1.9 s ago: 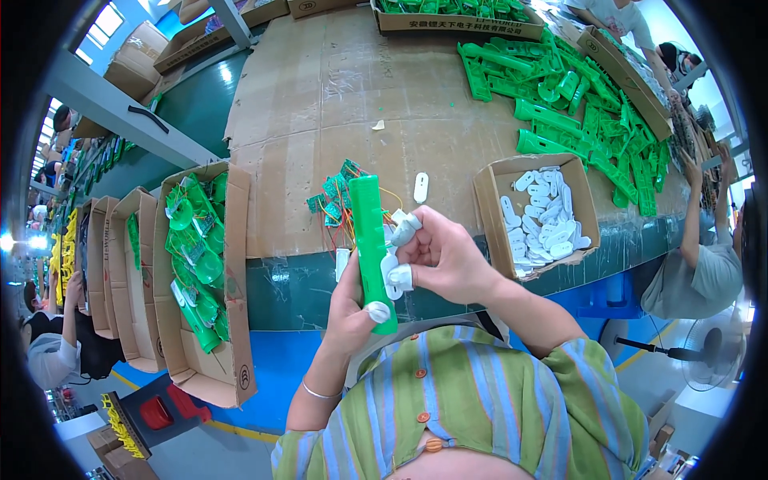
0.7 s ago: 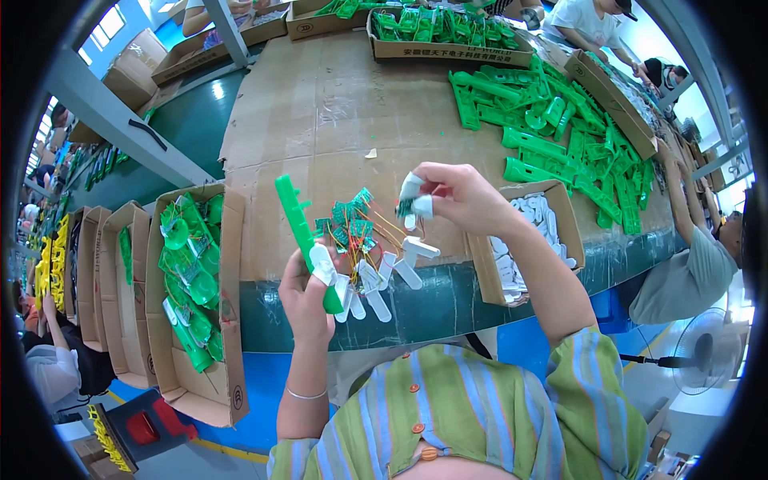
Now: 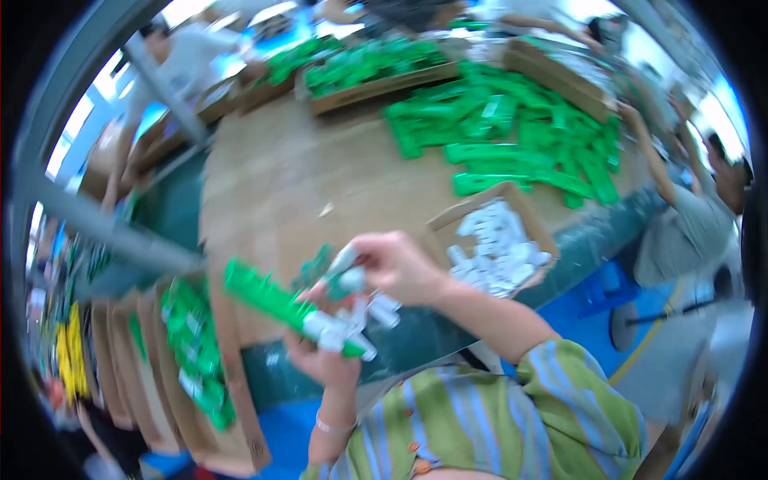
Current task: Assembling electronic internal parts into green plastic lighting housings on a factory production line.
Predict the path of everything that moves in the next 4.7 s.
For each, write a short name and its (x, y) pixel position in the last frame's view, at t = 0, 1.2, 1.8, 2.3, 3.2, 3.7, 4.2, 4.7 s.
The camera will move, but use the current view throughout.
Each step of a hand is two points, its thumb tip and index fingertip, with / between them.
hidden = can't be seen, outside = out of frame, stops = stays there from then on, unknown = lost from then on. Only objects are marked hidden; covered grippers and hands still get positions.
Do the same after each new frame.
green plastic flashlight housing: (289, 308) (298, 289) (302, 289) (299, 293) (306, 301) (280, 304) (291, 300) (296, 299)
white oval switch slider: (323, 326) (301, 321) (304, 321) (301, 323) (309, 346) (281, 330) (294, 335) (312, 346)
small circuit board with wires and white attachment: (338, 286) (324, 328) (324, 328) (324, 333) (328, 334) (309, 329) (313, 333) (328, 342)
left hand: (327, 324)/(304, 293) (299, 325)/(312, 294) (298, 332)/(315, 297) (299, 337)/(316, 307) (330, 341)/(322, 320) (305, 333)/(299, 302) (321, 336)/(302, 307) (340, 348)/(309, 312)
right hand: (347, 278)/(338, 272) (332, 314)/(328, 304) (337, 313)/(326, 306) (344, 338)/(330, 324) (348, 334)/(338, 316) (374, 369)/(347, 353) (396, 254)/(381, 247) (342, 345)/(335, 322)

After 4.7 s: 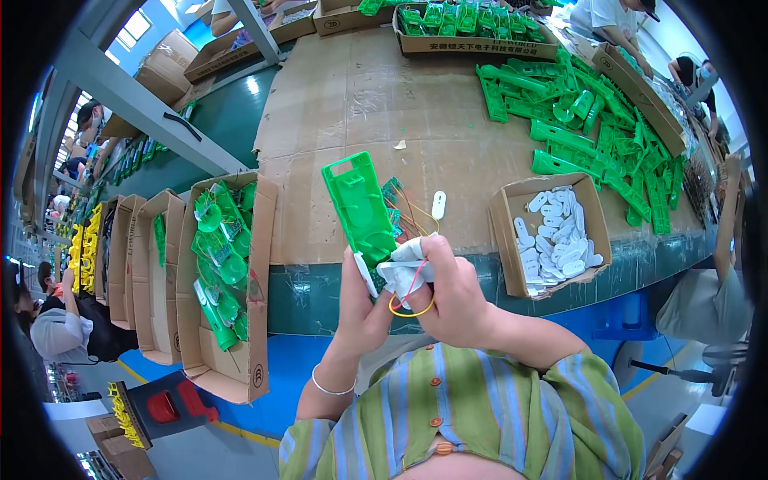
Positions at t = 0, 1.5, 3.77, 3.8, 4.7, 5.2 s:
green plastic flashlight housing: (364, 218) (443, 248) (219, 306) (220, 303) (221, 311) (221, 311)
white oval switch slider: (365, 274) (412, 291) hidden hidden hidden hidden
small circuit board with wires and white attachment: (384, 274) (431, 296) hidden hidden hidden hidden
green plastic flashlight housing: hidden hidden (478, 102) (477, 102) (471, 289) (327, 269)
left hand: (394, 284)/(374, 236) (427, 322)/(422, 244) (237, 310)/(229, 309) (237, 308)/(228, 308) (446, 320)/(450, 299) (344, 292)/(335, 270)
right hand: (403, 280)/(405, 253) (446, 198)/(441, 173) (499, 119)/(494, 91) (500, 116)/(495, 88) (500, 291)/(473, 278) (556, 222)/(551, 214)

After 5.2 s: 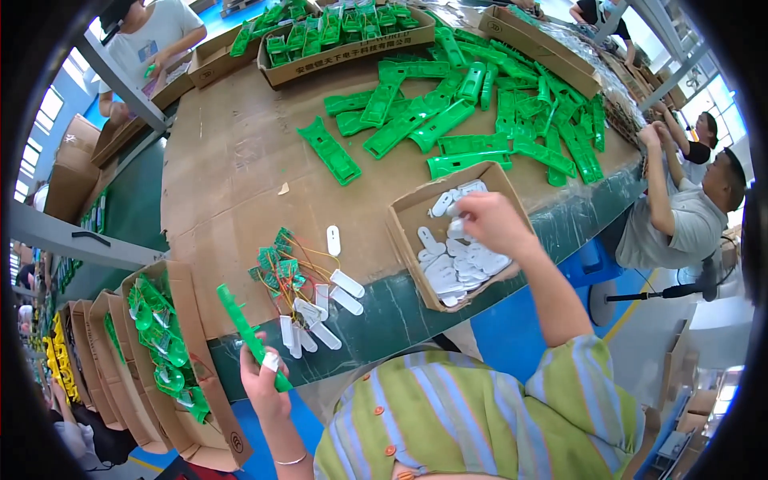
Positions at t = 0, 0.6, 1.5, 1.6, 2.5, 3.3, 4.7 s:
green plastic flashlight housing: (252, 337) (285, 299) (275, 323) (277, 326) (249, 312) (241, 300) (260, 298)
white oval switch slider: (457, 224) (385, 270) (303, 341) (302, 345) (264, 325) (255, 333) (266, 342)
small circuit board with wires and white attachment: hidden hidden hidden hidden (297, 232) (270, 337) (288, 336)
left hand: (273, 355)/(262, 334) (323, 337)/(266, 303) (319, 359)/(260, 320) (318, 358)/(259, 322) (266, 330)/(259, 304) (251, 341)/(254, 292) (290, 339)/(283, 313)
right hand: (466, 217)/(458, 212) (382, 281)/(369, 245) (305, 345)/(309, 334) (303, 346)/(309, 337) (312, 212)/(305, 209) (280, 322)/(273, 311) (311, 326)/(299, 304)

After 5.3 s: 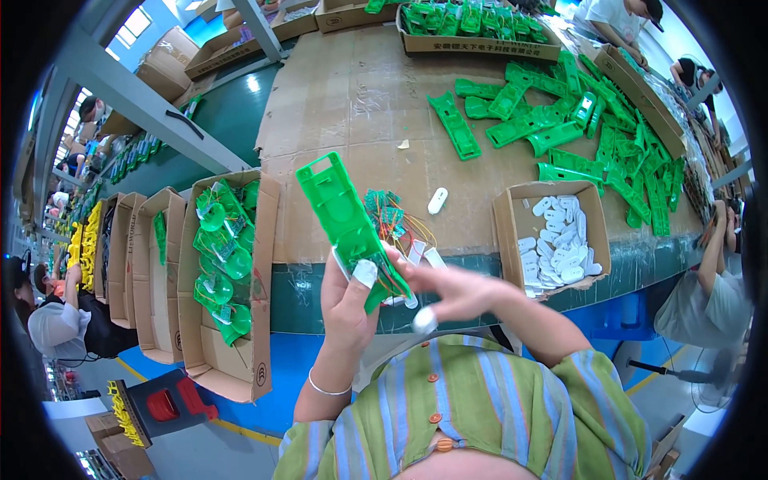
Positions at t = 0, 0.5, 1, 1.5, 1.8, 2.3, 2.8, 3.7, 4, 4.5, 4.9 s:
green plastic flashlight housing: (350, 228) (336, 218) (349, 229) (345, 239) (344, 243) (346, 241) (344, 258) (347, 278) (352, 266) (208, 288) (207, 289)
white oval switch slider: (340, 263) (336, 259) (350, 277) (359, 290) (362, 294) (359, 292) (349, 290) (326, 335) (342, 307) hidden hidden
small circuit board with wires and white attachment: (373, 266) (356, 261) (371, 274) (378, 284) (380, 283) (380, 285) (363, 285) (368, 310) (369, 304) hidden hidden
green plastic flashlight housing: (455, 126) (455, 126) (455, 126) (455, 126) (455, 126) (455, 126) hidden hidden hidden (478, 102) (468, 67)
left hand: (365, 265)/(370, 235) (365, 266)/(346, 231) (385, 284)/(375, 248) (394, 291)/(376, 255) (393, 292)/(369, 257) (391, 289)/(374, 257) (378, 301)/(342, 263) (363, 364)/(315, 275) (370, 337)/(338, 253) (226, 297)/(195, 302) (265, 272)/(233, 253)
right hand: (416, 323)/(395, 277) (447, 298)/(420, 286) (451, 214)/(450, 199) (392, 299)/(412, 271) (388, 305)/(406, 278) (411, 279)/(426, 256) (396, 251)/(388, 238) (334, 213)/(312, 183) (339, 225)/(327, 189) (450, 105)/(453, 86) (480, 53)/(464, 46)

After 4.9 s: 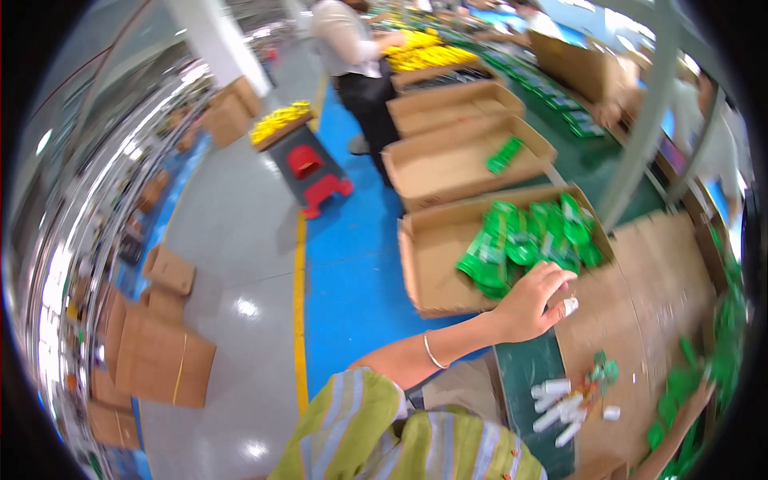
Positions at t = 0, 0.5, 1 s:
green plastic flashlight housing: (694, 374) (623, 362) (603, 380)
left hand: (569, 307)/(576, 272) (583, 373)/(588, 379) (561, 383)/(574, 364)
right hand: (707, 384)/(710, 370) (635, 455)/(641, 446) outside

